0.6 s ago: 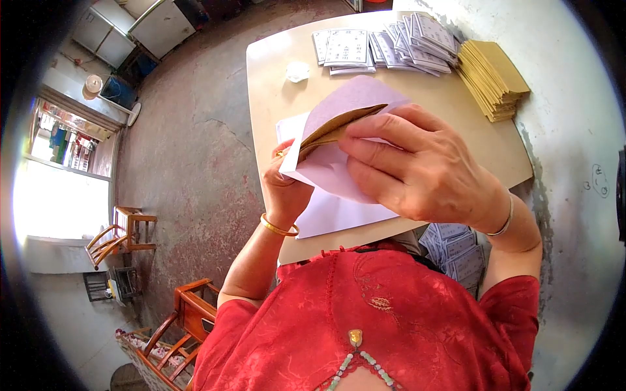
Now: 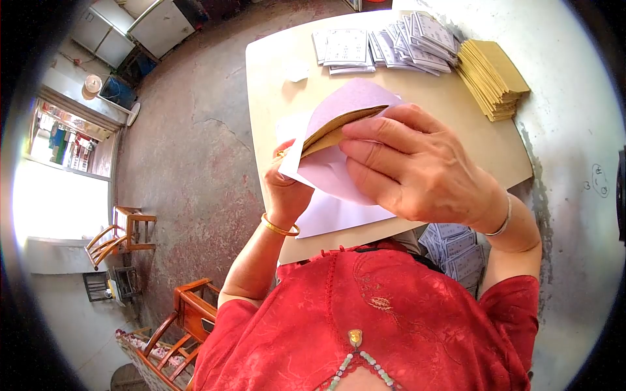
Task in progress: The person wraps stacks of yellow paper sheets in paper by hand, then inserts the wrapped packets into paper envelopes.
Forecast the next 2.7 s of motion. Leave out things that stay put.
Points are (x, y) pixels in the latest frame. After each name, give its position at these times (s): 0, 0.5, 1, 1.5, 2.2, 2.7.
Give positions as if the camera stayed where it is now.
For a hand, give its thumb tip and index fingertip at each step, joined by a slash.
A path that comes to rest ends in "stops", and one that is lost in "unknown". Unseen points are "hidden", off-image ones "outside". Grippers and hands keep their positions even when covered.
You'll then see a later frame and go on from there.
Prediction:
packet of yellow paper sheets: (333, 130) (331, 152) hidden hidden hidden (361, 132)
left hand: (318, 163)/(318, 154) (320, 163)/(322, 156) (329, 165)/(322, 158) (329, 166)/(327, 162) (340, 160)/(342, 151) (331, 159)/(332, 157)
right hand: (374, 178)/(364, 167) (352, 178)/(353, 163) (387, 171)/(361, 152) (366, 157)/(363, 147) (366, 163)/(368, 153) (352, 171)/(346, 162)

